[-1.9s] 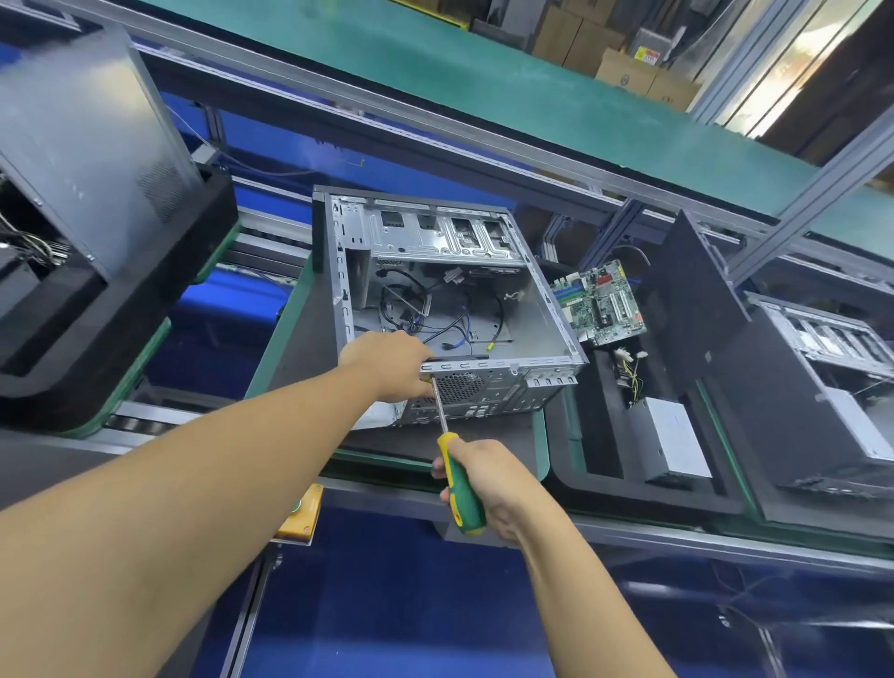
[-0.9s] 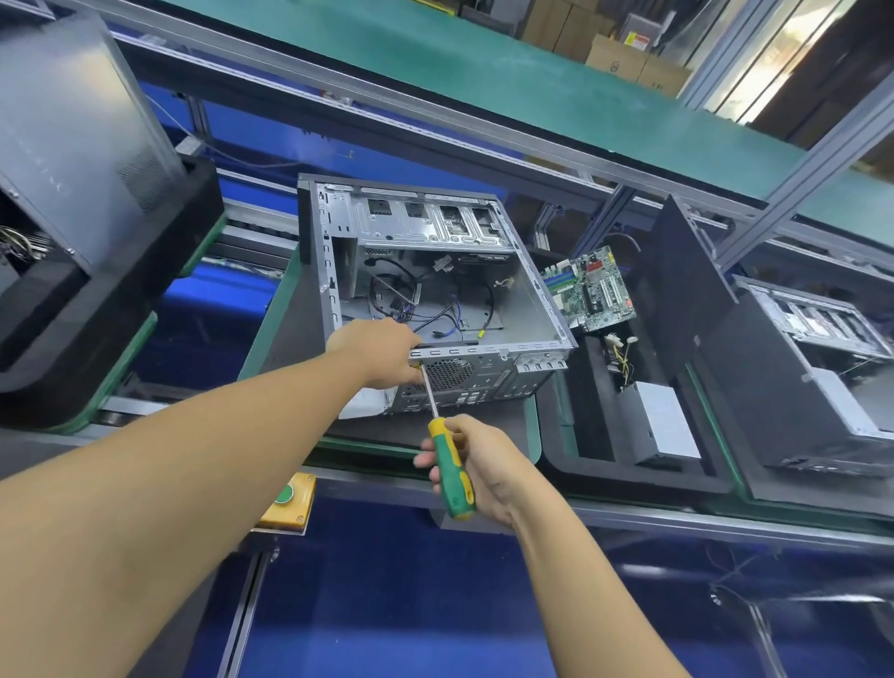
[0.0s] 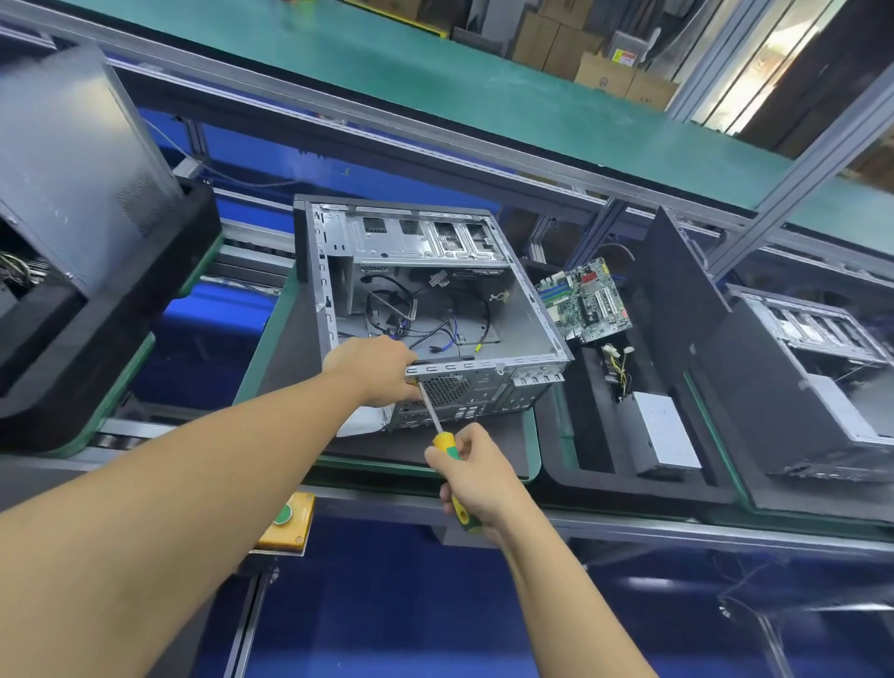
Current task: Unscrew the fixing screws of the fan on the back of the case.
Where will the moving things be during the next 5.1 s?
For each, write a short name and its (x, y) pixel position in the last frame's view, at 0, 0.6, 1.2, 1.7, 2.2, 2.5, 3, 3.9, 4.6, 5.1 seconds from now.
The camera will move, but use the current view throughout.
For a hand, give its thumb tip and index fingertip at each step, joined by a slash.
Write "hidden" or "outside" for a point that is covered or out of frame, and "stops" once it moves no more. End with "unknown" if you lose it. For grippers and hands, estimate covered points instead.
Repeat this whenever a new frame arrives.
green and yellow screwdriver: (451, 461) (449, 471) (451, 468) (453, 471) (451, 469) (453, 468) (505, 472) (686, 443) (650, 415) (539, 435)
small fan screw: hidden hidden hidden hidden hidden hidden (476, 380) (679, 371) hidden hidden
left hand: (424, 388)/(399, 377) (423, 388)/(400, 379) (422, 389)/(406, 379) (414, 382)/(430, 370) (412, 386)/(428, 386) (415, 383)/(420, 385) (440, 365)/(426, 365) (586, 412)/(592, 422) (627, 385)/(640, 385) (443, 409)/(441, 361)
right hand: (431, 446)/(449, 453) (437, 436)/(433, 456) (443, 438)/(433, 457) (439, 436)/(444, 447) (437, 446)/(447, 440) (440, 446)/(448, 440) (490, 452)/(496, 445) (679, 420)/(680, 421) (648, 398)/(639, 400) (541, 417)/(530, 412)

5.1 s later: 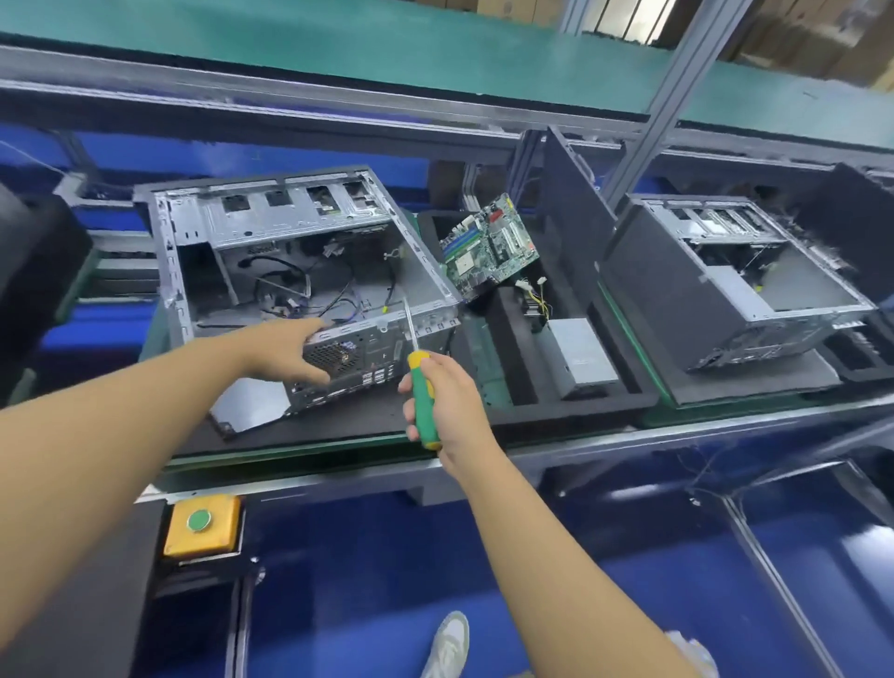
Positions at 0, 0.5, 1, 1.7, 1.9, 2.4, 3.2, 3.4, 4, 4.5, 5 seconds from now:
green and yellow screwdriver: (420, 384) (340, 469) (323, 459) (334, 464) (337, 462) (339, 458) (325, 463) (327, 462) (336, 461) (329, 467) (326, 469)
left hand: (331, 380)/(326, 331) (293, 374)/(269, 367) (286, 375)/(271, 369) (296, 374)/(282, 374) (296, 372)/(285, 372) stops
right hand: (419, 366)/(408, 364) (334, 450)/(326, 435) (321, 440)/(310, 426) (328, 446)/(307, 450) (329, 443)/(307, 450) (332, 439)/(324, 442) (304, 441)/(313, 453) (316, 439)/(307, 462) (316, 451)/(332, 448) (319, 441)/(310, 463) (317, 445)/(305, 467)

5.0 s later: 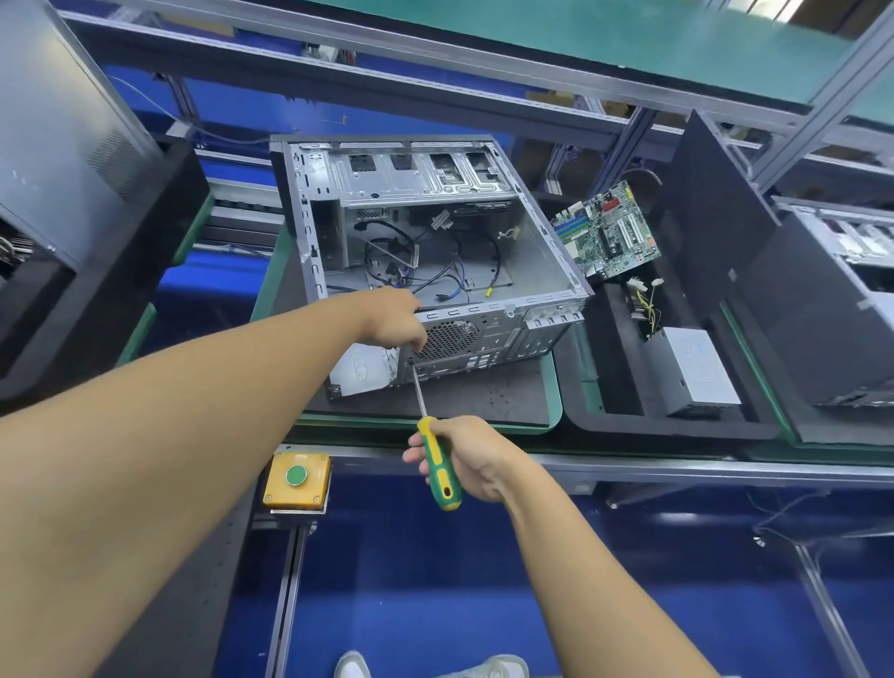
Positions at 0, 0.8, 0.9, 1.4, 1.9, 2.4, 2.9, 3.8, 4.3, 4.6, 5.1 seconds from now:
green and yellow screwdriver: (434, 449) (445, 445) (441, 448) (443, 449) (441, 447) (444, 448) (443, 450) (468, 469) (533, 457) (582, 447) (700, 386)
small fan screw: hidden hidden hidden hidden hidden hidden hidden (443, 378) (499, 360) hidden hidden
left hand: (420, 345)/(408, 340) (422, 345)/(413, 341) (421, 345)/(411, 341) (417, 344)/(408, 343) (417, 344)/(407, 341) (418, 344)/(410, 341) (417, 346)/(408, 342) (420, 344)/(422, 337) (495, 371)/(518, 347) (517, 343)/(538, 343) (637, 359)/(623, 370)
right hand: (427, 423)/(414, 444) (420, 422)/(433, 432) (423, 418)/(419, 439) (426, 416)/(421, 442) (430, 418)/(418, 444) (436, 423)/(423, 436) (418, 426)/(419, 425) (459, 435)/(440, 443) (522, 418)/(503, 430) (568, 409)/(549, 422) (687, 362)/(670, 361)

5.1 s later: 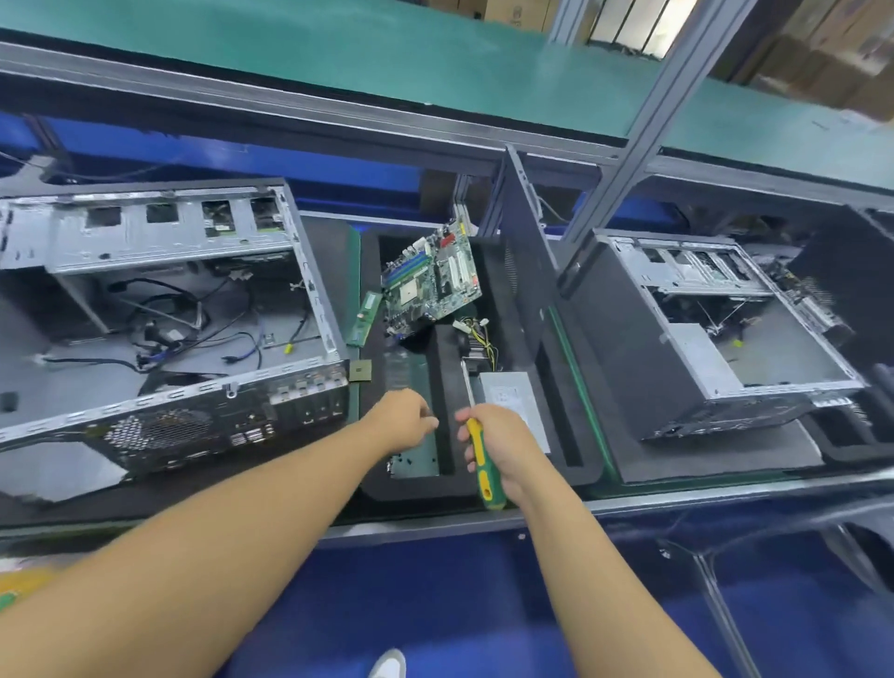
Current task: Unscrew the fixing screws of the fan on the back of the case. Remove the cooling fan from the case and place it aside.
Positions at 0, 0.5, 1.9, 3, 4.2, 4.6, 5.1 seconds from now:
green and yellow screwdriver: (481, 447) (423, 370) (327, 246) (514, 255) (325, 278) (318, 304) (324, 287)
black square cooling fan: (179, 382) hidden (247, 213) (456, 259) (276, 313) (274, 343) (279, 315)
left hand: (430, 417)/(421, 429) (336, 294)/(352, 296) (238, 185)/(239, 181) (377, 264)/(342, 264) (215, 319)/(201, 327) (236, 331)/(232, 341) (162, 335)/(166, 341)
right hand: (467, 421)/(452, 421) (393, 335)/(395, 344) (283, 210)/(295, 211) (480, 236)/(485, 225) (271, 271)/(280, 271) (269, 302)/(278, 303) (281, 280)/(281, 276)

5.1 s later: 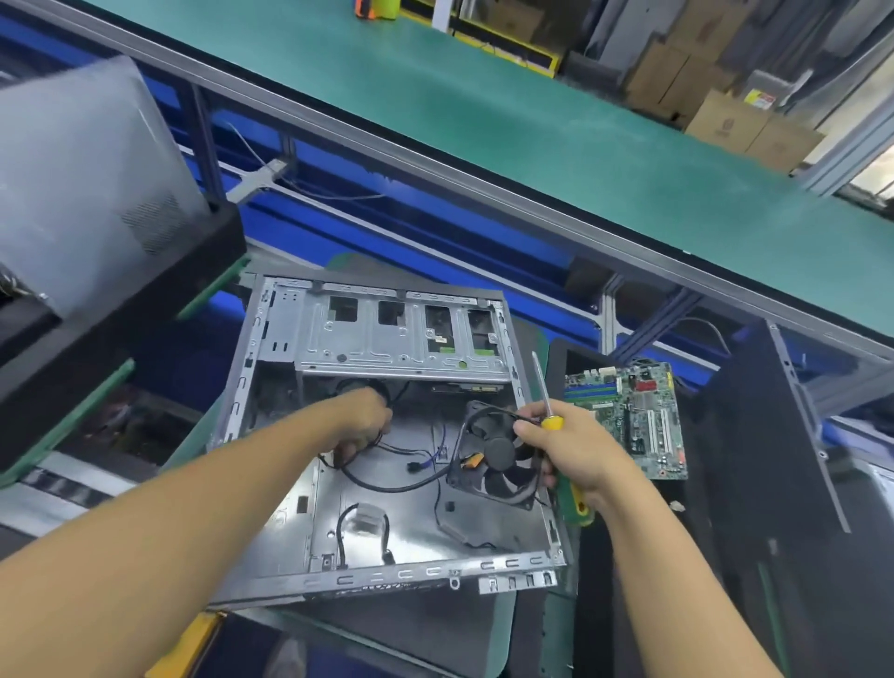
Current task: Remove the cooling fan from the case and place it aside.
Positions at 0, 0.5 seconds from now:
green and yellow screwdriver: (562, 452) (523, 461)
black square cooling fan: (497, 454) (460, 479)
right hand: (516, 424)/(518, 420) (477, 456)/(476, 440)

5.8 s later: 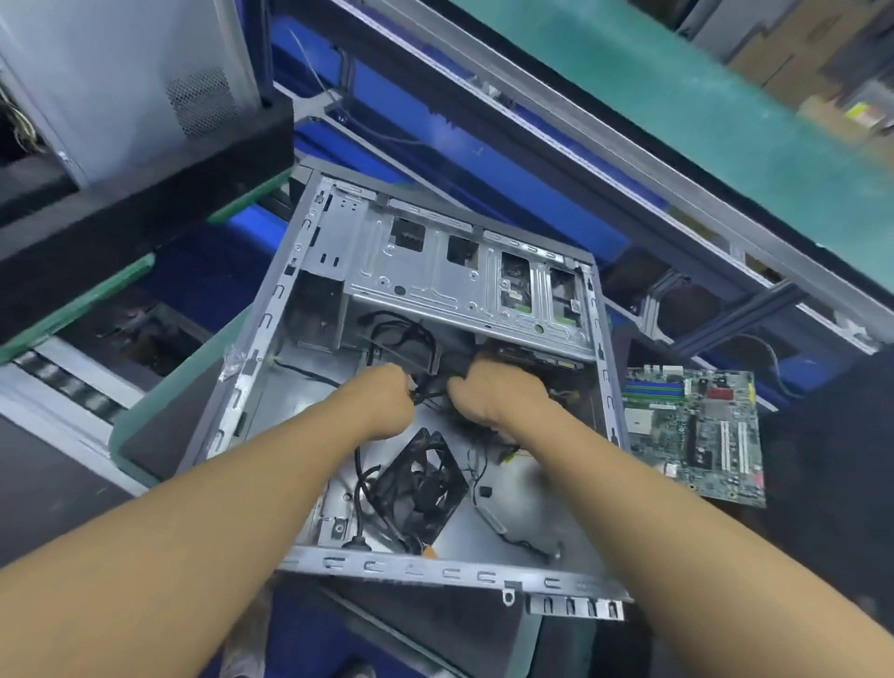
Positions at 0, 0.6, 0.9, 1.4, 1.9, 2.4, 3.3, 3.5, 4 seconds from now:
green and yellow screwdriver: hidden (569, 453) (605, 402) (598, 414) (597, 442) (601, 440) (611, 436) (607, 435) (595, 439)
black square cooling fan: (418, 489) (480, 481) (498, 402) (525, 373) (523, 384) (529, 401) (515, 392) (508, 392) (484, 400)
left hand: (396, 400)/(401, 409) (419, 348)/(426, 364) (452, 344)/(444, 372) (476, 377)/(485, 381) (452, 356)/(475, 352) (465, 390)/(503, 395) (505, 371)/(483, 369) (497, 364)/(491, 372) (485, 369)/(485, 376)
right hand: (456, 375)/(465, 390) (483, 437)/(479, 431) (525, 352)/(517, 354) (540, 336)/(542, 345) (539, 362)/(530, 362) (552, 366)/(561, 379) (560, 367)/(560, 366) (551, 365)/(549, 366) (502, 366)/(498, 357)

